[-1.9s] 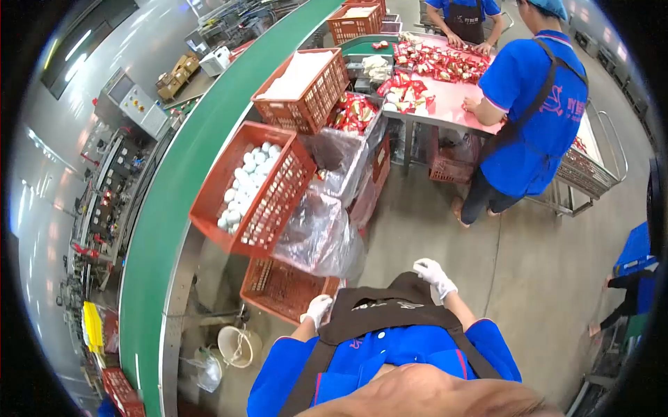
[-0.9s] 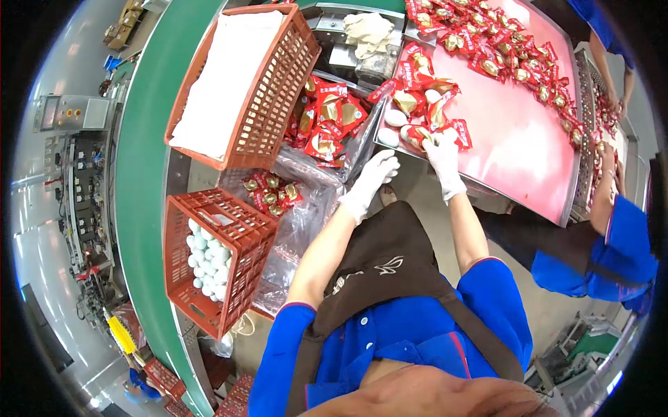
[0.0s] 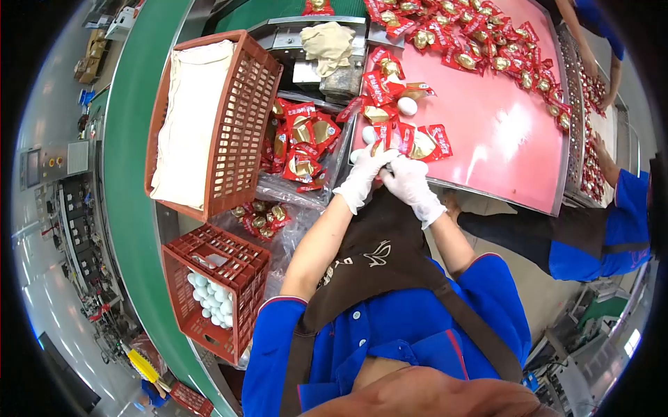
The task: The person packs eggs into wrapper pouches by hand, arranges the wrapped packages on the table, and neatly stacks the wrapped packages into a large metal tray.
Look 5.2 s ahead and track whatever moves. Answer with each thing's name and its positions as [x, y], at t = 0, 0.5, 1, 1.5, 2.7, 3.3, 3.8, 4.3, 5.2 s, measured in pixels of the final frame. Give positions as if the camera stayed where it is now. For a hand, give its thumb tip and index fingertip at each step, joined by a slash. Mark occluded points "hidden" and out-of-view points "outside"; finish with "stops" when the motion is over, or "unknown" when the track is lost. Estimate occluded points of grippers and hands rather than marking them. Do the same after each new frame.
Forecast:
empty red wrapper pouch: [390, 140] [352, 167] [302, 164] [281, 161] hidden hidden hidden hidden hidden
empty red wrapper pouch: [429, 143] [418, 146] [375, 114] [363, 127] hidden hidden hidden hidden hidden
bunch of empty red wrappers: [382, 79] [382, 79] [382, 79] [382, 79] [283, 124] [298, 141] stops
handful of pale blue eggs: hidden [377, 156] [377, 156] [377, 156] [377, 156] [382, 139] [384, 121] [376, 132] [211, 300]
handful of pale blue eggs: hidden hidden hidden hidden [416, 145] [402, 136] [403, 126] [418, 98] [195, 279]
left hand: [392, 150]/[390, 143] [354, 168]/[356, 158] [302, 163]/[295, 156] [343, 145]/[334, 137] [299, 145]/[267, 122] [384, 162]/[388, 128] [389, 150]/[396, 124] [385, 146]/[373, 125] [212, 306]/[201, 306]
right hand: [384, 170]/[392, 165] [423, 153]/[428, 149] [379, 128]/[383, 117] [366, 151]/[370, 146] [405, 151]/[422, 117] [397, 157]/[397, 133] [405, 146]/[401, 128] [408, 96]/[403, 84] [206, 294]/[196, 280]

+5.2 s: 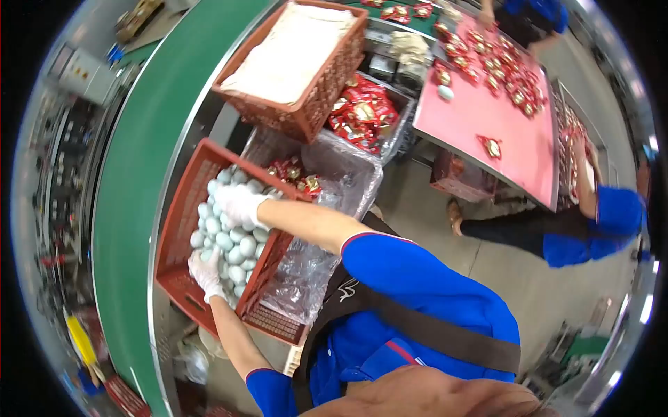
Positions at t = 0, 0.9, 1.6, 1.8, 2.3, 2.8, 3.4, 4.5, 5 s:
pale blue egg: [446, 93] [446, 93] [446, 93] [446, 93] [446, 93] [443, 91] [471, 90] [480, 95] [484, 94]
red and gold wrapped egg: [491, 147] [489, 141] [389, 173] [332, 184] hidden hidden hidden hidden hidden
left hand: [217, 251]/[199, 249] [257, 173]/[243, 163] [405, 171]/[397, 167] [347, 175]/[332, 177] [445, 122]/[438, 104] [442, 105]/[443, 101] [472, 69]/[459, 45] [484, 122]/[493, 118] [489, 124]/[492, 110]
right hand: [226, 221]/[220, 201] [488, 148]/[495, 140] [433, 176]/[432, 155] [433, 182]/[431, 170] [466, 175]/[467, 167] [523, 96]/[527, 91] [468, 52]/[465, 44] [535, 123]/[537, 118] [520, 149]/[518, 143]

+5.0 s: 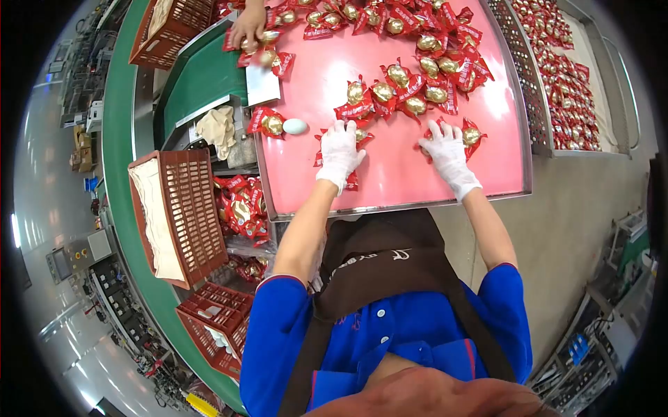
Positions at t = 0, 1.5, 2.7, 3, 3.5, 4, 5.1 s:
row of red wrapped eggs: [350, 144] [416, 170] [421, 167] [436, 165] [427, 169] [514, 122] [569, 55]
left hand: [357, 148]/[352, 123] [390, 188]/[386, 162] [421, 196]/[417, 164] [422, 189]/[423, 164] [409, 191]/[419, 163] [493, 135]/[515, 113] [566, 63]/[564, 49]
right hand: [427, 149]/[421, 141] [480, 134]/[474, 120] [462, 112]/[459, 95] [472, 180]/[463, 156] [444, 176]/[433, 163] [532, 136]/[527, 114] [579, 69]/[573, 54]

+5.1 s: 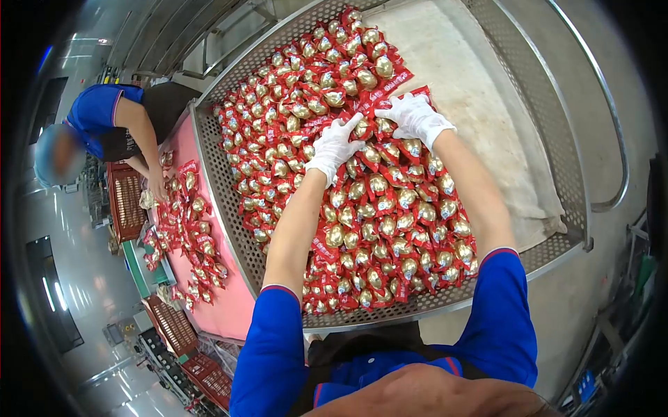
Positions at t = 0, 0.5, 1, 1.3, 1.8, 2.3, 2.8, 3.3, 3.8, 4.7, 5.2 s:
row of red wrapped eggs: [367, 123] [368, 134] [288, 205] hidden hidden hidden hidden hidden hidden hidden hidden
left hand: [362, 147]/[359, 117] [367, 149]/[355, 128] [248, 290]/[240, 274] [207, 300]/[196, 296] [224, 322]/[218, 314] [205, 303]/[198, 294] [217, 321]/[213, 316] [202, 288]/[196, 281] [230, 330]/[214, 318] [225, 322]/[211, 311] [224, 320]/[212, 309]
right hand: [393, 139]/[379, 111] [378, 154]/[377, 119] [291, 215]/[286, 195] [215, 306]/[204, 297] [223, 318]/[218, 306] [199, 279]/[190, 275] [225, 313]/[228, 310] [211, 299]/[208, 290] [239, 327]/[228, 316] [233, 307]/[222, 301] [245, 317]/[227, 302]

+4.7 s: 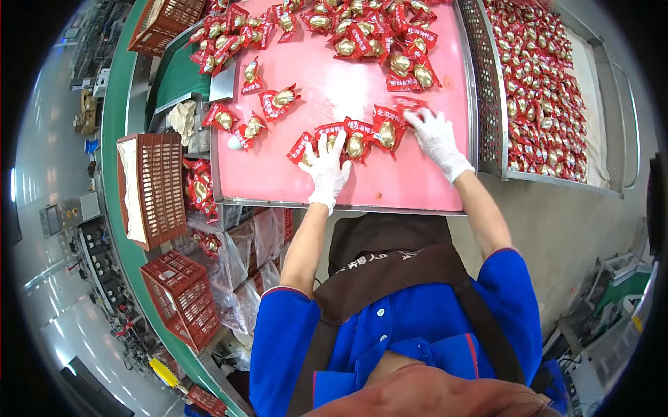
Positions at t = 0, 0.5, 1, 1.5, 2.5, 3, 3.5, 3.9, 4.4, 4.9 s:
row of red wrapped eggs: [353, 140] [358, 133] [359, 136] [351, 142] [599, 166] [600, 178] [595, 177] stops
left hand: [348, 164]/[343, 134] [353, 160]/[346, 133] [350, 160]/[343, 134] [337, 164]/[333, 135] [599, 174]/[598, 159] [604, 187]/[601, 174] [525, 124]/[515, 107] [414, 67]/[402, 52] [376, 147]/[383, 140] [355, 58]/[351, 31]
right hand: [418, 132]/[404, 117] [429, 153]/[427, 117] [383, 140]/[372, 125] [368, 143]/[358, 129] [606, 180]/[606, 163] [605, 189]/[601, 172] [598, 157]/[598, 146] [431, 83]/[424, 61] [407, 129]/[412, 106] [417, 79]/[416, 60]

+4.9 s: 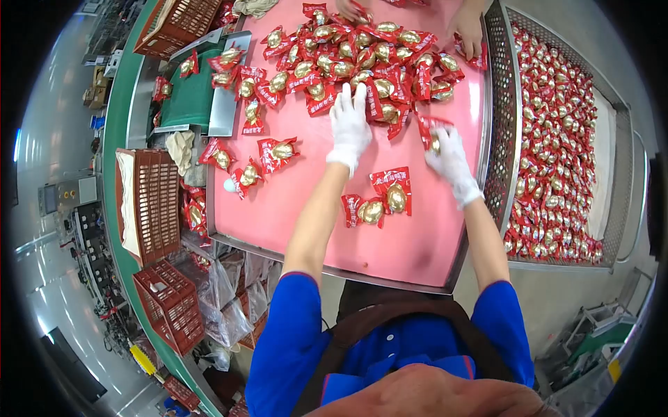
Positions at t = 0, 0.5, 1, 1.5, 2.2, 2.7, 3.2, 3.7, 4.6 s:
row of red wrapped eggs: [382, 203] [382, 203] [380, 203] [376, 209] [393, 203] [387, 205] [397, 205] [414, 203] [614, 241]
left hand: [364, 122]/[364, 92] [335, 197]/[335, 174] [322, 224]/[330, 206] [342, 221]/[319, 211] [358, 222]/[362, 202] [352, 210]/[344, 202] [347, 213]/[359, 193] [383, 207]/[391, 185] [598, 239]/[606, 227]
right hand: [427, 153]/[431, 132] [402, 125]/[406, 116] [441, 167]/[432, 155] [361, 169]/[364, 153] [421, 208]/[412, 180] [422, 206]/[417, 180] [425, 206]/[419, 181] [419, 203]/[411, 189] [606, 248]/[612, 234]

